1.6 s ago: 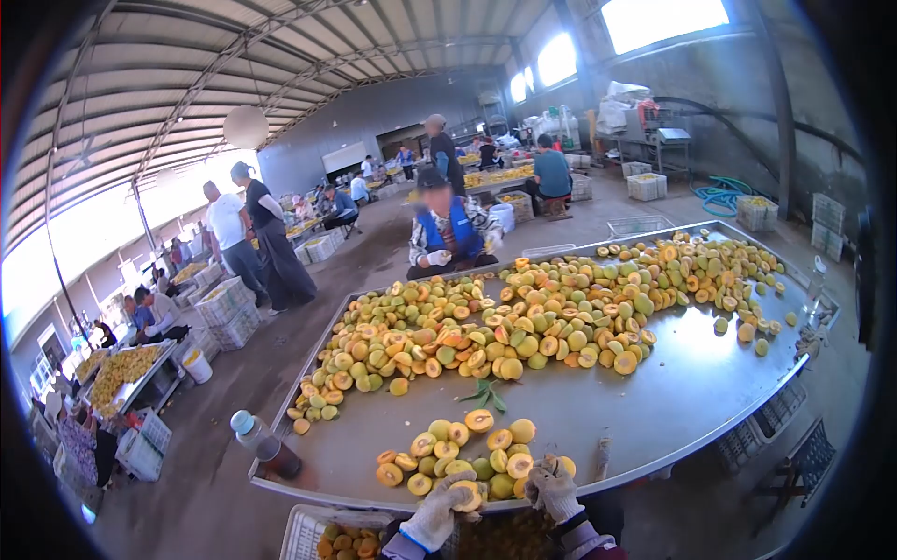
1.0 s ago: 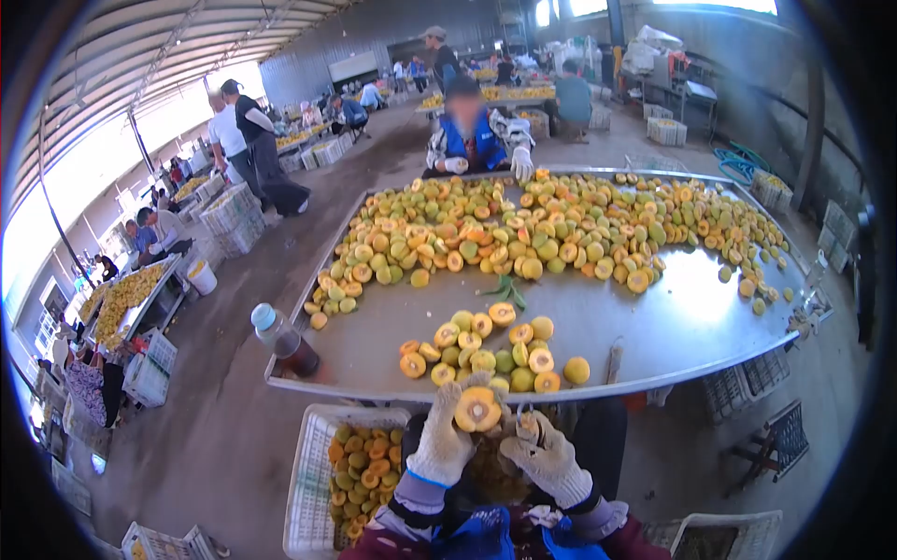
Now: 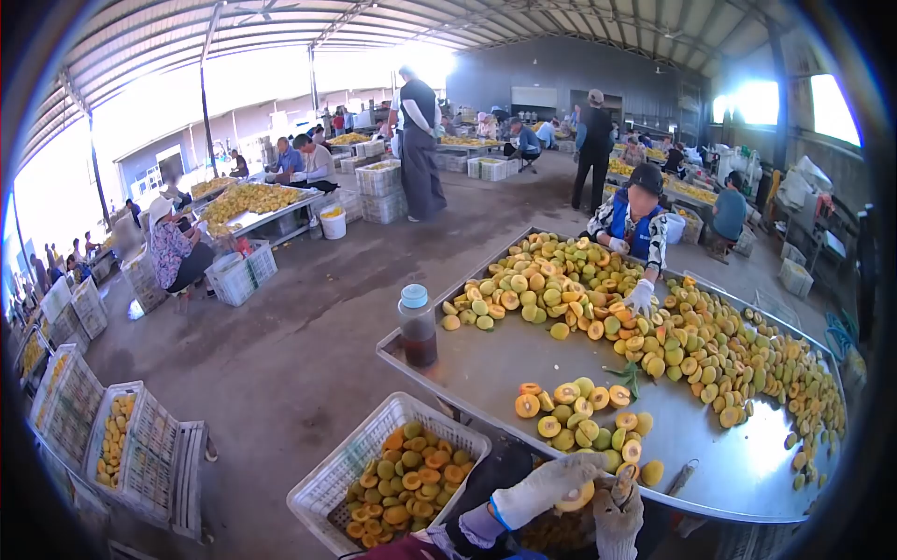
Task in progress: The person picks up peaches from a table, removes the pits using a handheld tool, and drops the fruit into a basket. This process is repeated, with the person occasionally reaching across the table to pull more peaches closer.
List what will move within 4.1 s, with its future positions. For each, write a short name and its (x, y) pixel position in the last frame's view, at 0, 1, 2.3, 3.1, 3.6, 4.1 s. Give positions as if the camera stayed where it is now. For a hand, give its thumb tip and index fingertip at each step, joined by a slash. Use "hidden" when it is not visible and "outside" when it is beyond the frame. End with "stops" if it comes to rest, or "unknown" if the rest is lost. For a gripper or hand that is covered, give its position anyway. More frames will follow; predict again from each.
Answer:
metal pitting tool: (622, 486) (596, 475) hidden (598, 489) (596, 484) (613, 471)
yellow peach half: (573, 493) (595, 445) hidden (625, 467) (616, 469) (531, 440)
left hand: (593, 469)/(606, 458) (587, 417)/(600, 425) (632, 471)/(643, 455) (629, 447)/(635, 458) (625, 449)/(626, 461) (541, 424)/(538, 429)
right hand: (598, 496)/(606, 486) (582, 484)/(597, 482) (596, 501)/(587, 511) (595, 503)/(577, 509) (598, 498)/(581, 507) (603, 495)/(593, 500)

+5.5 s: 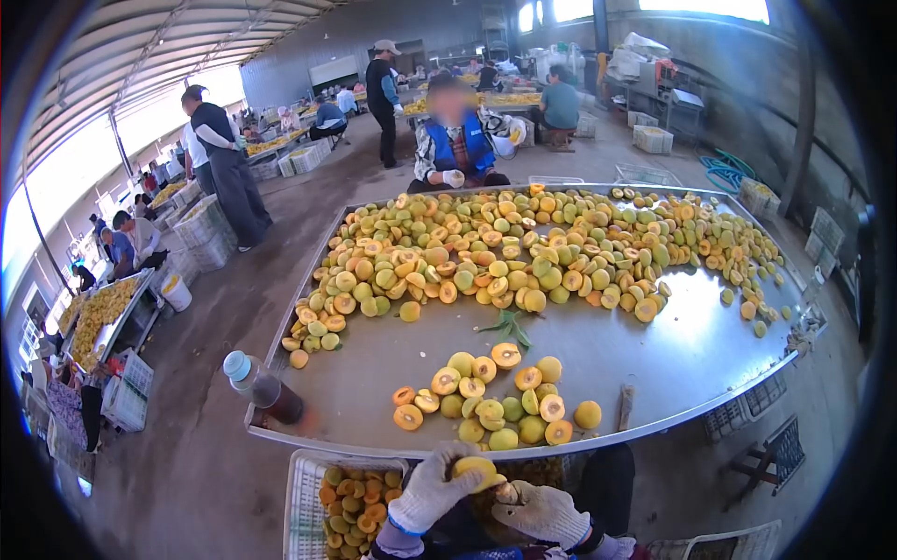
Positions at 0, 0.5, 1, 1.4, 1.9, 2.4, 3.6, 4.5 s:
metal pitting tool: (506, 491) (510, 487) (514, 486) (526, 486) (529, 489) (523, 491) (538, 502) (547, 511)
yellow peach half: (474, 472) (478, 465) (496, 462) (500, 464) (504, 471) (518, 473) hidden hidden
left hand: (474, 471)/(467, 453) (483, 462)/(482, 447) (472, 439)/(500, 428) (518, 459)/(512, 437) (520, 467)/(519, 448) (499, 456)/(524, 444) (544, 467)/(548, 460) (406, 466)/(408, 466)
right hand: (495, 512)/(508, 495) (499, 512)/(505, 505) (506, 509)/(512, 500) (515, 499)/(531, 492) (519, 500)/(536, 494) (512, 510)/(519, 501) (526, 527)/(526, 537) (540, 545)/(546, 548)

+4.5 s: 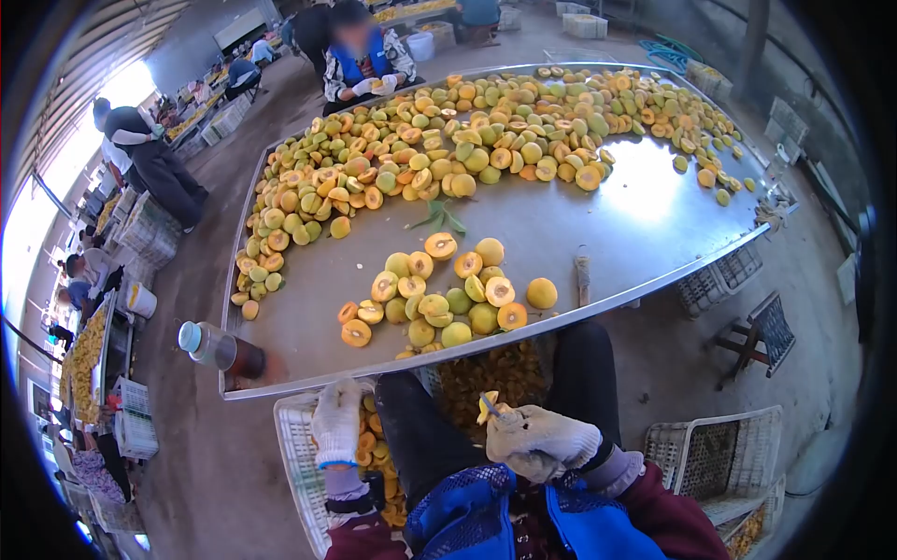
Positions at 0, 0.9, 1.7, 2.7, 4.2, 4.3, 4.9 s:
metal pitting tool: (495, 410) (469, 382) (472, 395) (481, 409) (471, 374) (471, 375) (491, 379)
yellow peach half: (421, 333) (433, 340) (466, 363) (473, 369) hidden hidden hidden
yellow peach half: (433, 307) (433, 307) (433, 307) (433, 307) (450, 356) (454, 361) (484, 356)
left hand: (352, 385)/(357, 385) (423, 320)/(441, 315) (447, 326)/(474, 338) (437, 324)/(477, 347) (418, 333)/(453, 330) (425, 341)/(455, 334) (465, 333)/(475, 333)
right hand: (494, 452)/(505, 455) (458, 403)/(474, 388) (459, 410)/(473, 399) (494, 442)/(481, 450) (459, 395)/(470, 394) (460, 397)/(472, 391) (474, 403)/(482, 412)

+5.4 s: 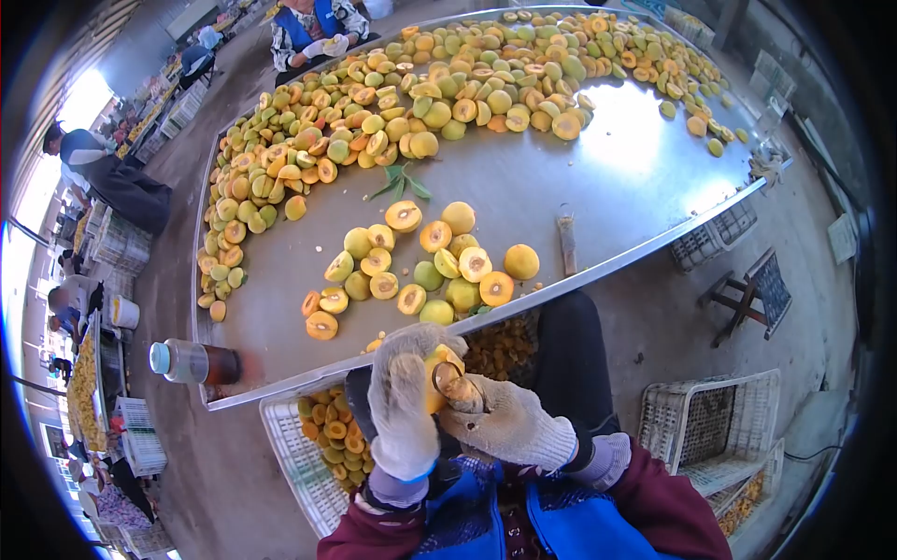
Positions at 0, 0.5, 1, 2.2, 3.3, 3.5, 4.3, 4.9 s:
metal pitting tool: (457, 388) (472, 405) (484, 411) (454, 414) (448, 396) (464, 389) (459, 401) (456, 402)
yellow peach half: (440, 375) (468, 394) hidden (482, 399) hidden hidden hidden hidden
yellow peach half: (411, 298) (411, 298) (411, 298) (411, 298) (411, 298) (414, 293) (394, 353) (433, 391)
left hand: (412, 359)/(433, 341) (459, 362)/(457, 346) (480, 359)/(484, 345) (426, 370)/(464, 359) (377, 343)/(364, 331) (422, 300)/(398, 283) (413, 350)/(399, 329) (388, 393)/(434, 354)
right hand: (443, 422)/(448, 412) (459, 443)/(475, 455) (480, 437)/(483, 449) (461, 452)/(494, 467) (452, 432)/(466, 440) (461, 427)/(476, 429) (449, 427)/(464, 410) (442, 430)/(455, 412)

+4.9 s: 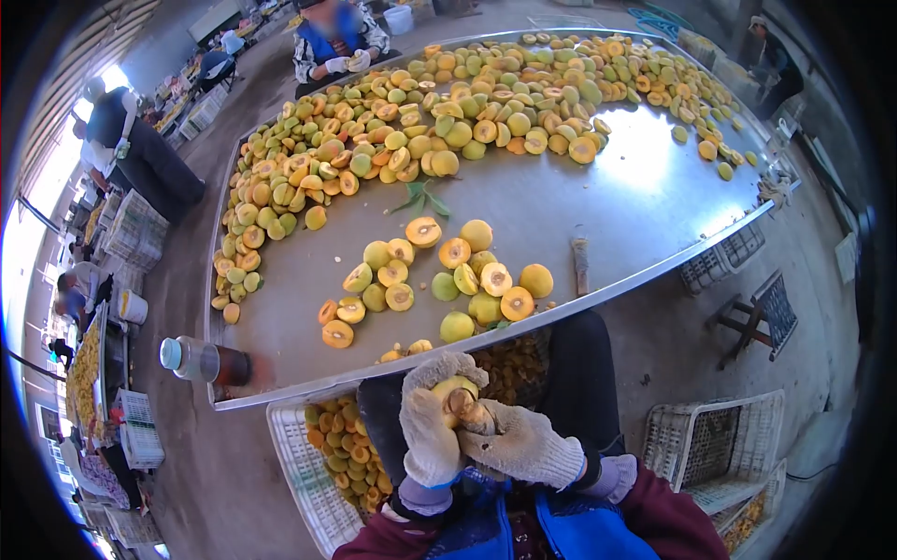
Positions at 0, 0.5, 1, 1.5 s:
metal pitting tool: (471, 410) (487, 427) (480, 425) (487, 431)
yellow peach half: (454, 396) (476, 403) (481, 403) (487, 414)
left hand: (412, 395)/(454, 363) (468, 397)/(476, 373) (466, 392)/(484, 380) (470, 414)/(491, 397)
right hand: (457, 436)/(469, 421) (473, 463)/(488, 472) (477, 466)/(478, 472) (500, 465)/(485, 474)

